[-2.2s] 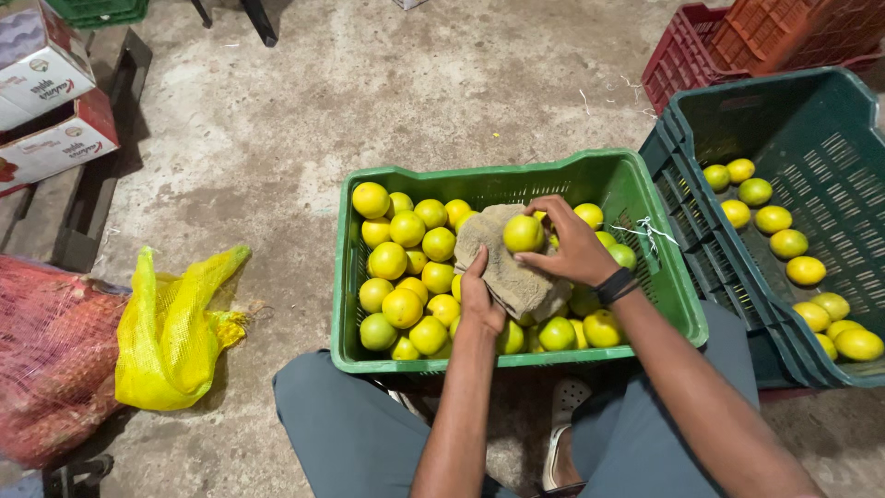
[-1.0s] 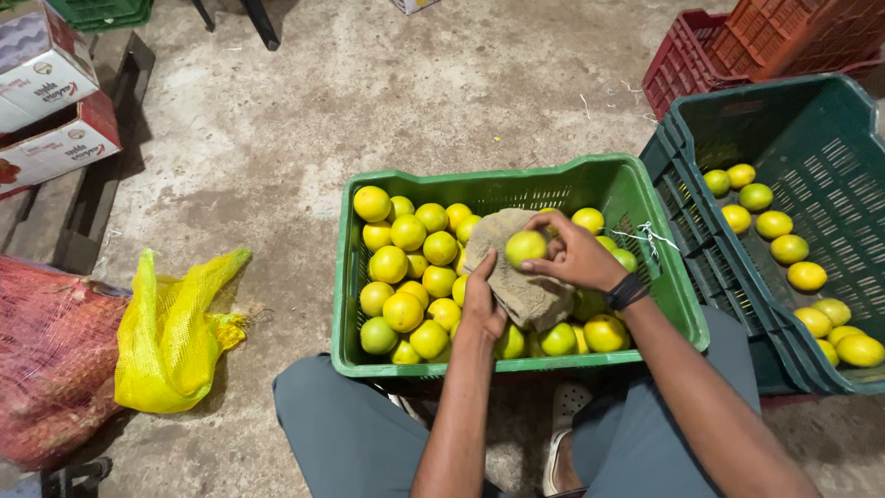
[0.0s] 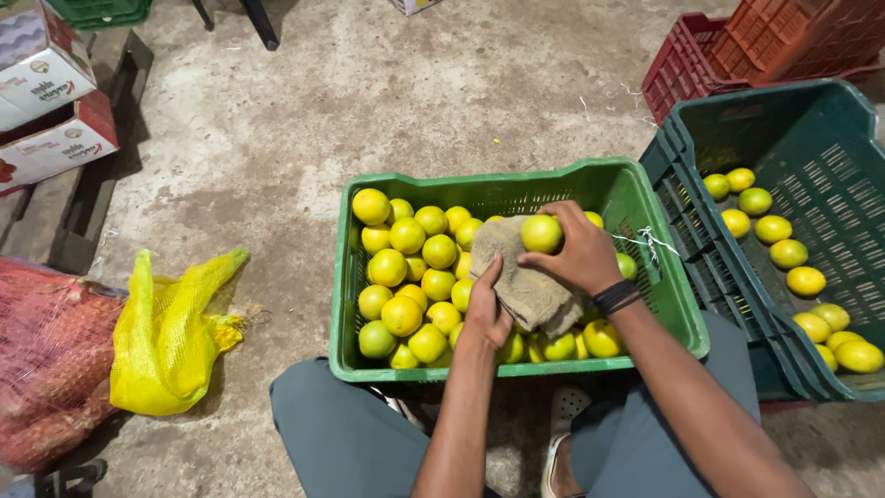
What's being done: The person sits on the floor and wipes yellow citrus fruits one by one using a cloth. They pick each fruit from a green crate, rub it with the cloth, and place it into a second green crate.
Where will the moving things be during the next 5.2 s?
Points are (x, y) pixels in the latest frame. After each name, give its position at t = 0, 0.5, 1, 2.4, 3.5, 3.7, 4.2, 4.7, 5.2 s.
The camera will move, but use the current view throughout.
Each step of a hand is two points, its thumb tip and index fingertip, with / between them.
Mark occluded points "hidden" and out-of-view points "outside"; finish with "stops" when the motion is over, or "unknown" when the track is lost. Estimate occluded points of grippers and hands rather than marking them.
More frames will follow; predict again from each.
beige cloth: (523, 277) (505, 267) (520, 264) (501, 253) (499, 262) (501, 262) (504, 261) (513, 275) (513, 274)
green-yellow citrus fruit: (541, 234) (520, 242) (553, 217) (526, 233) (518, 243) (520, 245) (524, 249) (525, 242) (526, 237)
left hand: (496, 254)/(516, 244) (486, 252)/(503, 239) (489, 252)/(506, 240) (474, 249)/(499, 234) (483, 251)/(498, 234) (486, 250)/(501, 232) (484, 251)/(503, 234) (490, 250)/(512, 238) (491, 250)/(512, 239)
right hand: (522, 260)/(545, 214) (518, 266)/(515, 222) (552, 242)/(558, 197) (527, 257)/(528, 210) (519, 266)/(522, 217) (518, 269)/(515, 227) (521, 272)/(520, 229) (528, 269)/(525, 224) (523, 267)/(522, 222)

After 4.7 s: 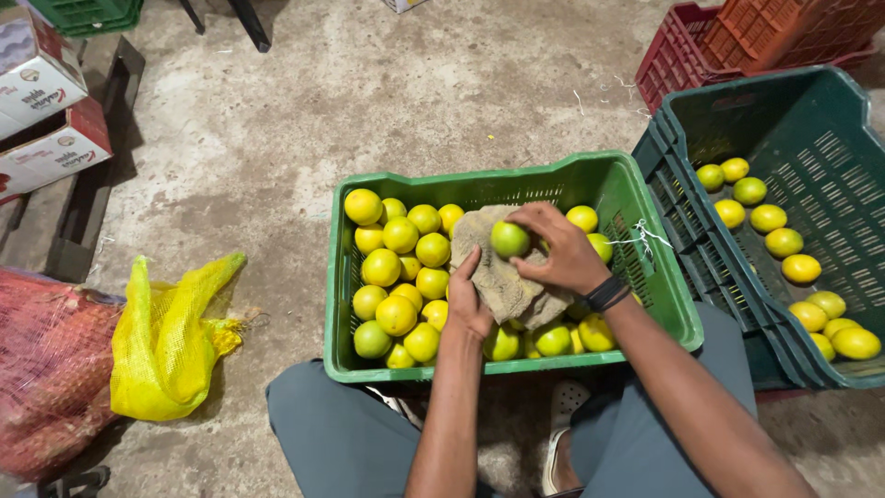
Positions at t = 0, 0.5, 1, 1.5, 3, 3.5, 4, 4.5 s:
green-yellow citrus fruit: (510, 238) (511, 233) (517, 240) (516, 239) (500, 259) (500, 255) (504, 248) (505, 255)
right hand: (513, 265)/(509, 220) (509, 263)/(507, 218) (510, 263)/(510, 216) (511, 263)/(509, 215) (505, 277)/(494, 241) (501, 280)/(494, 232) (504, 272)/(500, 223) (504, 273)/(497, 232)

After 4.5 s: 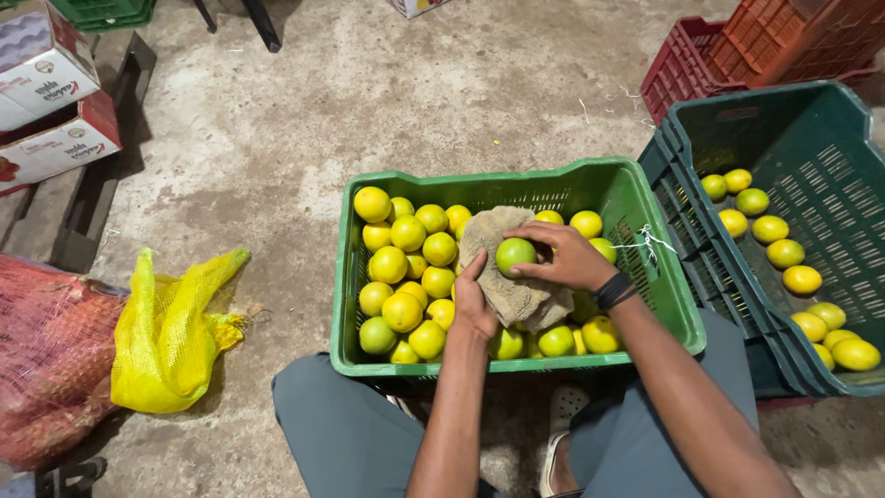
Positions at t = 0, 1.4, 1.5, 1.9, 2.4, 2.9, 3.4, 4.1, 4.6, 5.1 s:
beige cloth: (509, 275) (505, 270) (505, 268) (503, 266) (504, 258) (503, 262) (497, 260) stops
green-yellow citrus fruit: (516, 256) (518, 256) (521, 246) (516, 250) (510, 265) (516, 263) (516, 253) (525, 233) (514, 263) (525, 243)
right hand: (514, 274)/(508, 233) (515, 280)/(507, 233) (514, 271)/(509, 226) (520, 276)/(514, 223) (521, 289)/(505, 243) (515, 283)/(511, 244) (517, 273)/(512, 231) (522, 261)/(520, 211) (519, 281)/(514, 240) (518, 265)/(519, 221)

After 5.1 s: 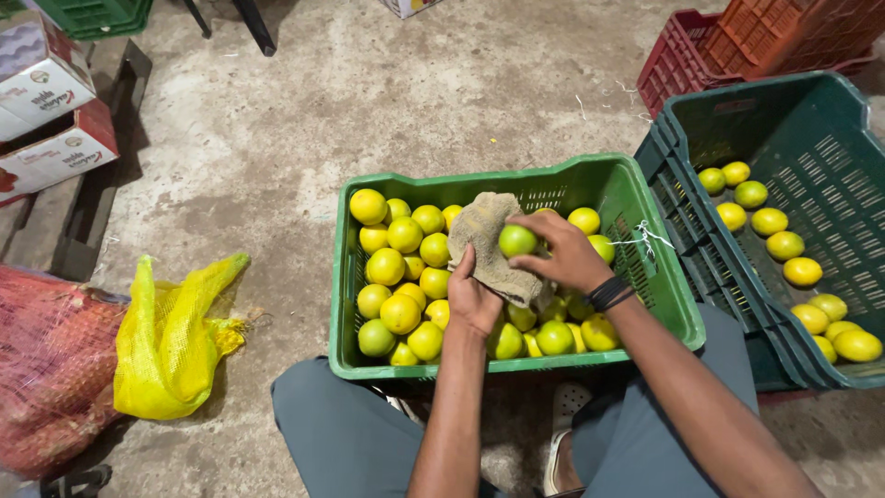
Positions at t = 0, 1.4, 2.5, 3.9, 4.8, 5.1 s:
beige cloth: (494, 252) (513, 255) (477, 242) (487, 256) stops
green-yellow citrus fruit: (517, 241) (653, 171) (779, 292) stops
green-yellow citrus fruit: hidden (563, 240) (556, 229) (504, 255) (517, 241) (502, 255)
left hand: (467, 244)/(490, 226) (467, 247)/(494, 232) (452, 247)/(470, 232) (469, 251)/(492, 236) stops
right hand: (514, 262)/(513, 218) (629, 176)/(681, 166) (545, 243)/(557, 214) (509, 271)/(509, 235) (517, 265)/(521, 221) (518, 255)/(511, 225)

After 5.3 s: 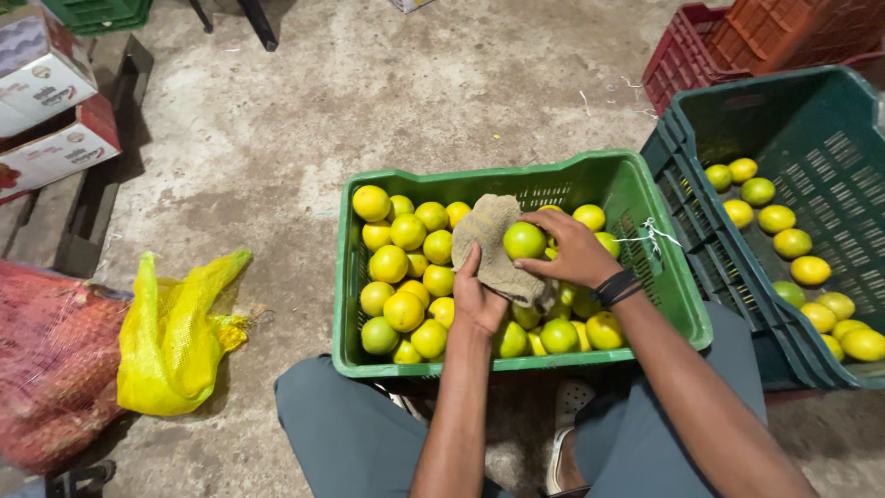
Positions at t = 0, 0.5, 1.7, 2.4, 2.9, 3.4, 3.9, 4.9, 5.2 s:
right hand: (521, 262)/(522, 218) (514, 252)/(522, 199) (516, 257)/(530, 212) (518, 258)/(523, 206) (516, 257)/(519, 212) (518, 256)/(527, 206) (515, 256)/(526, 205) (517, 258)/(524, 210) (515, 274)/(511, 223)

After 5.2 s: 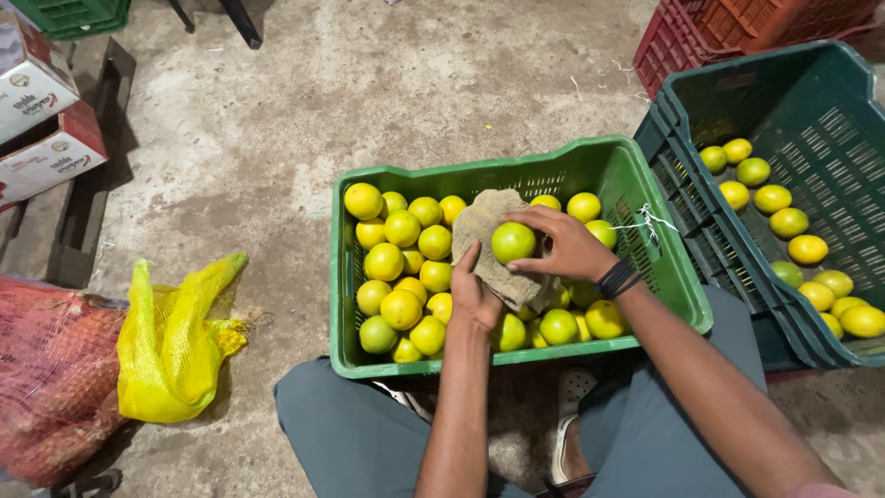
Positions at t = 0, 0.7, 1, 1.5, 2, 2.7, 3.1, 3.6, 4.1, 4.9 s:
green-yellow citrus fruit: (513, 243) (511, 239) (516, 220) (519, 217) (519, 217) (508, 245) (506, 253) (514, 248) (516, 247) (530, 231)
right hand: (509, 270)/(503, 218) (515, 262)/(507, 211) (514, 253)/(513, 204) (512, 249)/(521, 198) (520, 243)/(521, 188) (512, 272)/(503, 217) (516, 266)/(501, 221) (513, 265)/(507, 222) (521, 268)/(511, 223) (523, 255)/(532, 208)

